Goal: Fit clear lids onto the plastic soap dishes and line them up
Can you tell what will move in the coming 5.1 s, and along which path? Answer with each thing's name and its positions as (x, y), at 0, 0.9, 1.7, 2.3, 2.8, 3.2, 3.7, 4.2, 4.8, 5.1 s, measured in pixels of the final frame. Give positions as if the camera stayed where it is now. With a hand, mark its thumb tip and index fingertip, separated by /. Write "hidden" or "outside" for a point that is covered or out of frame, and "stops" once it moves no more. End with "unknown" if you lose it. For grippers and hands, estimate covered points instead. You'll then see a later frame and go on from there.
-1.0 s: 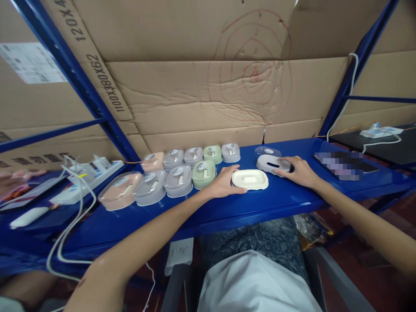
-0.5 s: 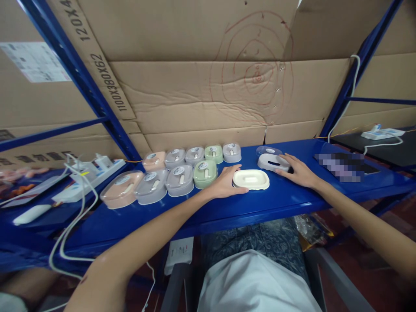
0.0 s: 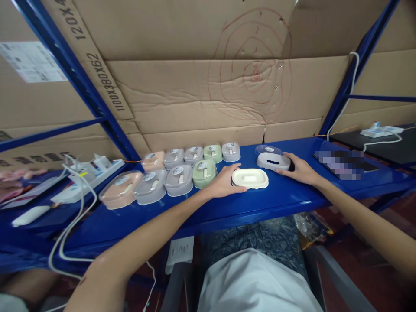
lavender slotted soap dish body: (274, 161) (273, 162) (269, 159) (252, 171) stops
left hand: (247, 191)/(243, 164) (248, 191)/(243, 165) (249, 191)/(242, 163) (251, 192)/(237, 155) (250, 190)/(241, 160) (250, 189)/(243, 163) stops
right hand: (276, 170)/(279, 153) (277, 170)/(277, 156) (276, 168)/(271, 159) (262, 182)/(253, 169) (262, 185)/(253, 171) stops

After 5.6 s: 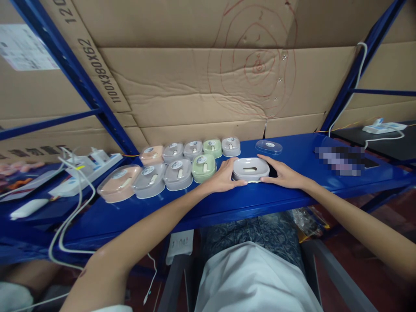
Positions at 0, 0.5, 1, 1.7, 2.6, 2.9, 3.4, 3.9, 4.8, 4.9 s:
clear oval lid with sticker: (268, 146) (268, 146) (268, 146) (268, 146) (268, 146) (268, 146) (268, 146) (268, 146) (248, 158) (248, 159)
left hand: (248, 184)/(242, 160) (248, 183)/(242, 161) (249, 185)/(241, 161) (249, 186)/(244, 164) (250, 186)/(243, 160) (248, 178)/(245, 159) (249, 184)/(252, 166) (246, 180)/(249, 167) (246, 180)/(234, 150) (247, 181)/(236, 151)
right hand: (260, 181)/(256, 155) (261, 178)/(256, 158) (261, 178)/(255, 158) (261, 182)/(256, 162) (260, 182)/(256, 162) (259, 185)/(255, 160) (260, 187)/(251, 169) (263, 164)/(258, 148) (251, 167)/(246, 153) (250, 170)/(245, 156)

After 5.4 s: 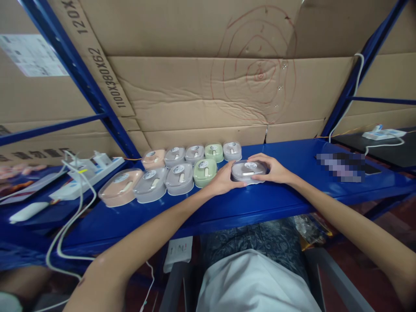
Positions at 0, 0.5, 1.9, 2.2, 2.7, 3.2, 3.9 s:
lavender slotted soap dish body: (250, 173) (250, 173) (247, 174) (242, 174) (234, 173) (231, 170) (232, 169)
clear oval lid with sticker: (250, 167) (251, 167) (247, 169) (242, 169) (235, 167) (232, 164) (232, 163)
lavender slotted soap dish body: (232, 153) (232, 153) (232, 153) (232, 153) (232, 153) (232, 151) (254, 150)
clear oval lid with sticker: (232, 147) (232, 147) (232, 147) (232, 147) (232, 147) (232, 146) (254, 146)
left hand: (249, 185)/(242, 161) (247, 184)/(244, 160) (237, 181)/(251, 170) (251, 185)/(246, 169) (241, 181)/(244, 169) (236, 179)/(244, 166) (238, 178)/(240, 162)
right hand: (252, 179)/(247, 164) (252, 180)/(248, 164) (250, 183)/(247, 164) (250, 185)/(244, 163) (250, 185)/(244, 160) (240, 157)/(233, 149) (250, 156)/(257, 143)

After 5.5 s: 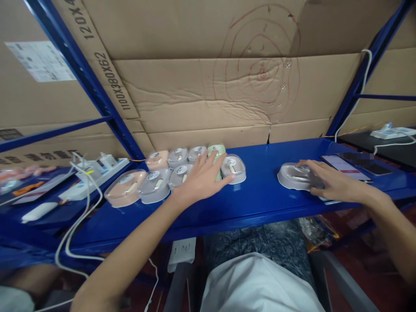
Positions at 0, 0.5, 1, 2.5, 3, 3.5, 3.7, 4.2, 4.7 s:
lavender slotted soap dish body: (233, 169) (232, 169) (252, 165) (317, 146) hidden hidden hidden (315, 144) (315, 144)
clear oval lid with sticker: (233, 164) (232, 164) (251, 159) (315, 141) hidden hidden hidden (315, 140) (315, 140)
lavender slotted soap dish body: (299, 177) (301, 179) (301, 179) (301, 179) (301, 179) (301, 179) (304, 179) (249, 179) (236, 175)
clear oval lid with sticker: (299, 171) (302, 172) (302, 172) (302, 172) (302, 172) (302, 172) (305, 173) (249, 173) (234, 170)
peach lidded soap dish: (125, 188) (140, 187) (151, 186) (246, 154) (243, 151) stops
grey lidded soap dish: (155, 185) (171, 184) (185, 184) (269, 153) (265, 150) (261, 148) stops
grey lidded soap dish: (179, 176) (179, 176) (209, 179) (285, 149) (283, 149) (278, 145) stops
green lidded soap dish: (207, 173) (207, 173) (231, 170) (296, 144) (299, 149) (297, 146) stops
right hand: (309, 191)/(294, 167) (229, 199)/(218, 170) (243, 183)/(238, 168) (305, 141)/(305, 140) (283, 149)/(284, 144) unknown

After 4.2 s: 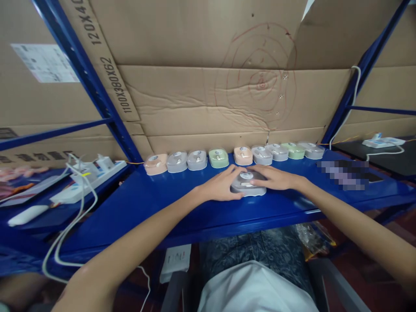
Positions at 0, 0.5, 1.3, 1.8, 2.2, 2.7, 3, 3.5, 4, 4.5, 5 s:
lavender slotted soap dish body: (248, 184) (235, 180) (235, 180) (233, 180) (233, 180) (233, 181) (232, 181) (232, 181) (230, 180) (232, 178) (239, 163)
clear oval lid with sticker: (248, 178) (233, 175) (255, 157) (259, 169) (260, 171) stops
cream soap dish base: hidden hidden hidden hidden hidden hidden hidden hidden (227, 190) (234, 188) (230, 178)
left hand: (244, 196)/(249, 173) (234, 194)/(236, 168) (235, 197)/(232, 161) (232, 196)/(232, 172) (232, 197)/(231, 173) (231, 180)/(230, 167) (220, 164)/(223, 158) (216, 169)/(218, 158) (230, 180)/(233, 162) (231, 194)/(232, 161) (230, 190)/(228, 157)
right hand: (251, 187)/(242, 172) (234, 191)/(228, 172) (253, 168)/(247, 157) (263, 180)/(256, 168) (265, 184)/(253, 167) (260, 181)/(253, 164) (254, 175)/(252, 166) (243, 173)/(241, 161) (232, 194)/(224, 173) (231, 188)/(225, 172) (238, 169)/(236, 160)

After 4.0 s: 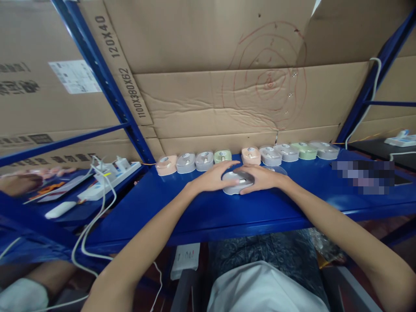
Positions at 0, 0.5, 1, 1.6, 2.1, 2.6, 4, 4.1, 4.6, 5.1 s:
lavender slotted soap dish body: (238, 180) (240, 179) (246, 163) (244, 198) (241, 197) (241, 196) (247, 175) (246, 174) (240, 177) (240, 180)
cream soap dish base: (235, 191) (242, 189) (238, 179) (235, 177) (235, 175) (235, 175) (237, 187) (237, 187) (240, 191) (240, 192)
left hand: (238, 181)/(240, 163) (239, 195)/(240, 162) (238, 191)/(236, 157) (224, 175)/(234, 165) (226, 178)/(233, 168) (228, 181)/(233, 169) (234, 190)/(239, 170) (234, 194)/(239, 169) (234, 194)/(236, 162) (235, 194)/(238, 165)
right hand: (240, 195)/(231, 174) (239, 188)/(233, 173) (246, 170)/(243, 161) (246, 212)/(238, 190) (246, 214)/(236, 186) (245, 214)/(236, 184) (249, 186)/(244, 168) (248, 186)/(242, 169) (243, 189)/(235, 177) (242, 192)/(234, 180)

